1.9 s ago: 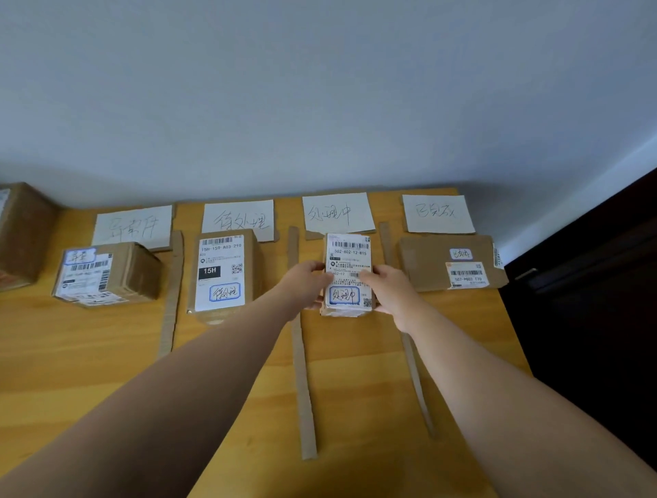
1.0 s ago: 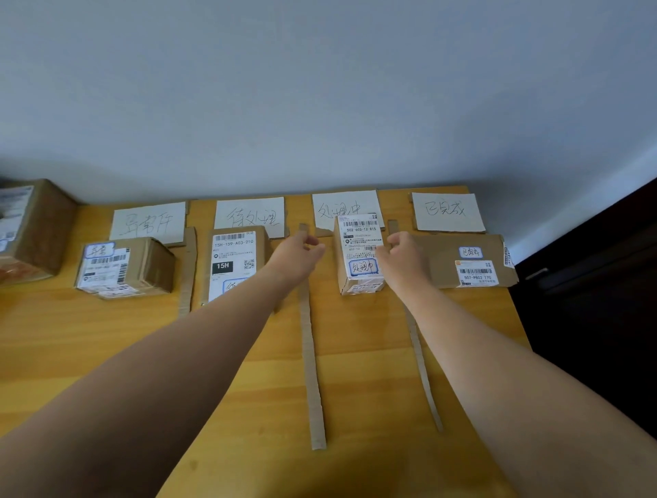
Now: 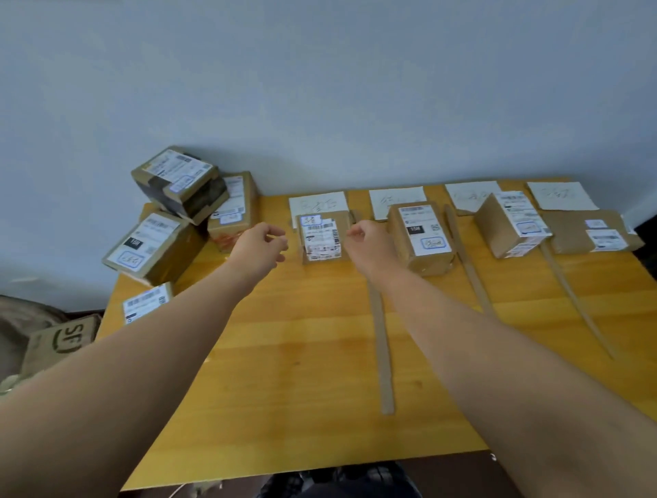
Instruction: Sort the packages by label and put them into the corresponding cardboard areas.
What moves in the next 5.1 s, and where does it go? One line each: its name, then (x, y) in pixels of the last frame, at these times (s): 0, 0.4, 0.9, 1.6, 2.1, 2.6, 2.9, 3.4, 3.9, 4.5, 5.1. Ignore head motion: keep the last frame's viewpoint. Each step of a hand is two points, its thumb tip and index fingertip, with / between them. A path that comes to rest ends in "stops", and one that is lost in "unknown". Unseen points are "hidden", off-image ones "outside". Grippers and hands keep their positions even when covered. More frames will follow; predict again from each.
box with black tape: (180, 184) (180, 184) (177, 183) (236, 179) (301, 220) (314, 280) (321, 279) (360, 279) (444, 266) (443, 304) (443, 299)
left hand: (283, 235)/(284, 230) (213, 215)/(206, 226) (186, 183)/(183, 206) (206, 194)/(212, 196) (260, 221)/(268, 226) (283, 258)/(284, 266) (289, 262)/(291, 270) (332, 266)/(331, 262) (424, 252)/(409, 253) (428, 286)/(407, 288) (423, 287)/(407, 280)
right hand: (348, 237)/(345, 230) (296, 230)/(293, 227) (260, 207)/(260, 203) (252, 181)/(267, 190) (307, 225)/(313, 219) (321, 269)/(321, 274) (330, 271)/(326, 276) (372, 273)/(371, 273) (461, 254)/(460, 257) (455, 292)/(456, 290) (453, 285)/(461, 283)

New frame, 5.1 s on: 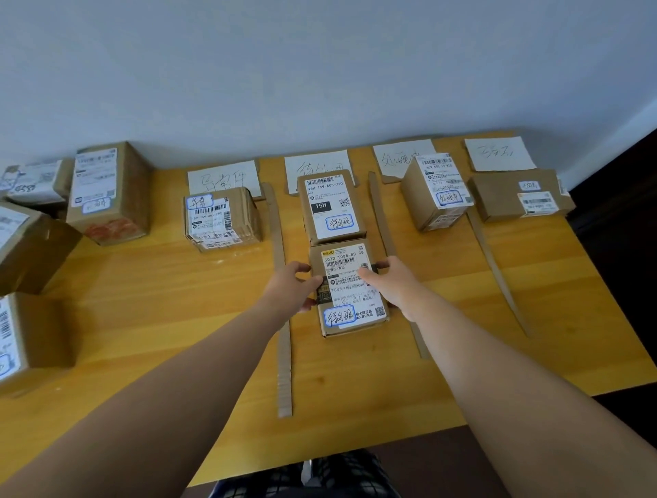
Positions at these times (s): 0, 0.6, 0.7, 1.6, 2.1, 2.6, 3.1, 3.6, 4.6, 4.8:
long box with orange tape: (109, 192) (109, 192) (109, 192) (109, 192) (109, 192) (116, 192) (115, 189) (151, 216) (447, 286) (458, 271)
left hand: (321, 278)/(311, 268) (305, 267)/(297, 258) (290, 257)/(283, 249) (23, 251)/(35, 243) (28, 215)/(37, 211) (69, 204)/(85, 208) (44, 203)/(54, 203) (30, 227)/(67, 228) (436, 307)/(432, 308) (462, 266)/(455, 277)
right hand: (358, 272)/(372, 267) (368, 257)/(382, 248) (367, 242)/(374, 232) (117, 264)/(128, 255) (96, 225)/(122, 218) (108, 194)/(136, 198) (91, 197)/(126, 203) (103, 247)/(150, 247) (493, 315)/(481, 302) (508, 279)/(493, 275)

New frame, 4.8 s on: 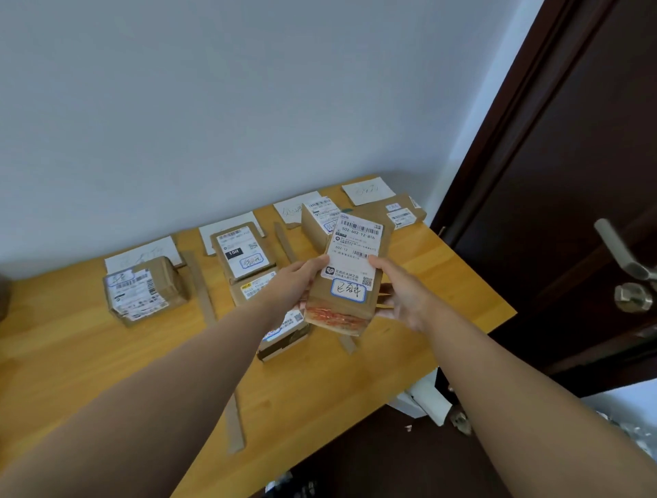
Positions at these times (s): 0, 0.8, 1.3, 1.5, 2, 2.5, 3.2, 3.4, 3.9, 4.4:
long box with orange tape: (349, 272) (423, 236) (411, 237) (409, 237) (409, 230) stops
left hand: (329, 255)/(333, 268) (387, 233)/(383, 241) (393, 235)/(389, 242) (388, 232)/(384, 239) (378, 237)/(371, 242) (337, 251)/(332, 256) (45, 370)/(54, 367) (7, 370)/(16, 366) outside outside
right hand: (366, 259)/(364, 263) (431, 223)/(436, 239) (420, 230)/(424, 242) (420, 227)/(425, 241) (419, 235)/(421, 247) (371, 247)/(370, 251) (136, 337)/(130, 345) (104, 330)/(100, 341) (39, 359)/(29, 369) outside

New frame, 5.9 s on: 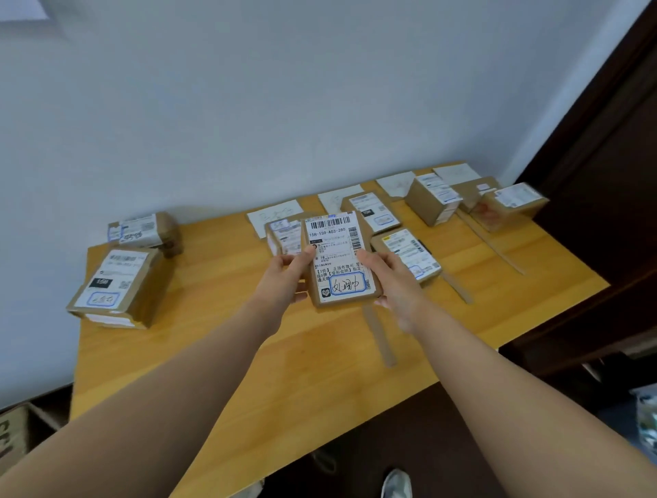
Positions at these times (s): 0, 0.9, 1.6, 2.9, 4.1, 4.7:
small box with yellowish tape and large label: (340, 258) (479, 235) (464, 240) (458, 224) (454, 228) (454, 228)
brown box with 15H label: (120, 286) (120, 286) (120, 286) (120, 286) (125, 290) (166, 288)
left hand: (313, 247)/(306, 258) (436, 219)/(430, 225) (441, 212)/(439, 216) (433, 208)/(427, 213) (168, 273)/(137, 256) (173, 265)/(118, 250)
right hand: (357, 253)/(361, 259) (501, 218)/(497, 228) (472, 238)/(475, 242) (478, 211)/(474, 209) (234, 254)/(230, 258) (209, 262)/(211, 262)

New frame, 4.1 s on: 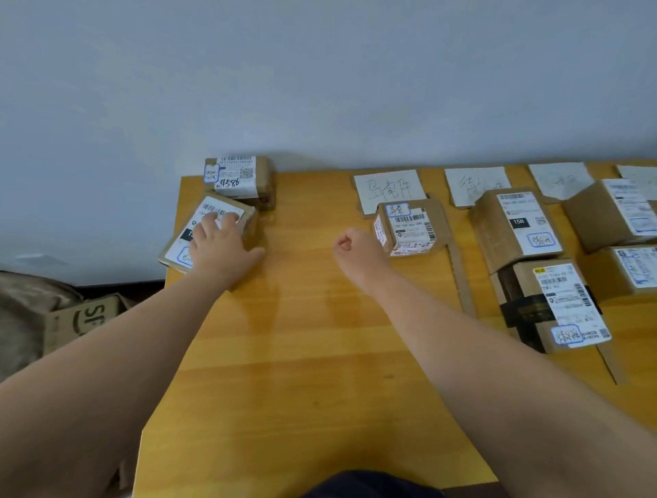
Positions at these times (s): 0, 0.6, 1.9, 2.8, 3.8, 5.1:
brown box with 15H label: (209, 234) (239, 236) (399, 283) outside outside outside
left hand: (261, 246)/(230, 214) (267, 237)/(212, 200) (365, 256)/(362, 264) outside/(619, 316) outside outside
right hand: (340, 245)/(333, 247) (307, 244)/(307, 240) (421, 278)/(407, 267) outside outside outside

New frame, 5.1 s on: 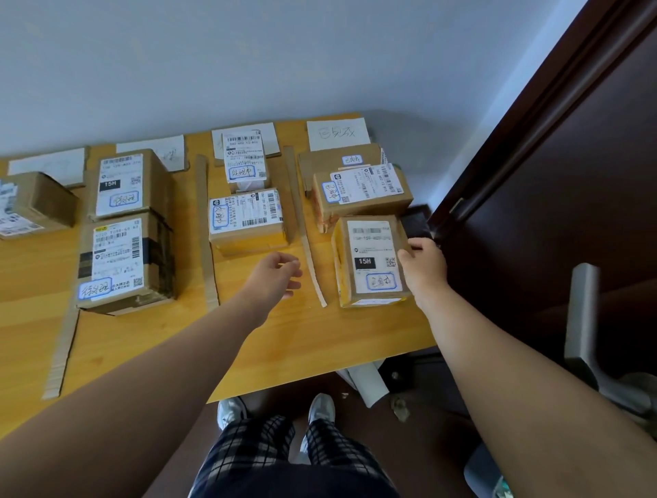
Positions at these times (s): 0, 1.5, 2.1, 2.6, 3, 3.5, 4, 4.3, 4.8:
brown box with 15H label: (372, 260) (399, 250) stops
left hand: (294, 259)/(298, 262) (179, 225)/(184, 223) outside outside outside outside outside outside outside
right hand: (406, 253)/(408, 242) (273, 232)/(277, 234) (15, 212)/(21, 216) outside outside outside outside outside outside

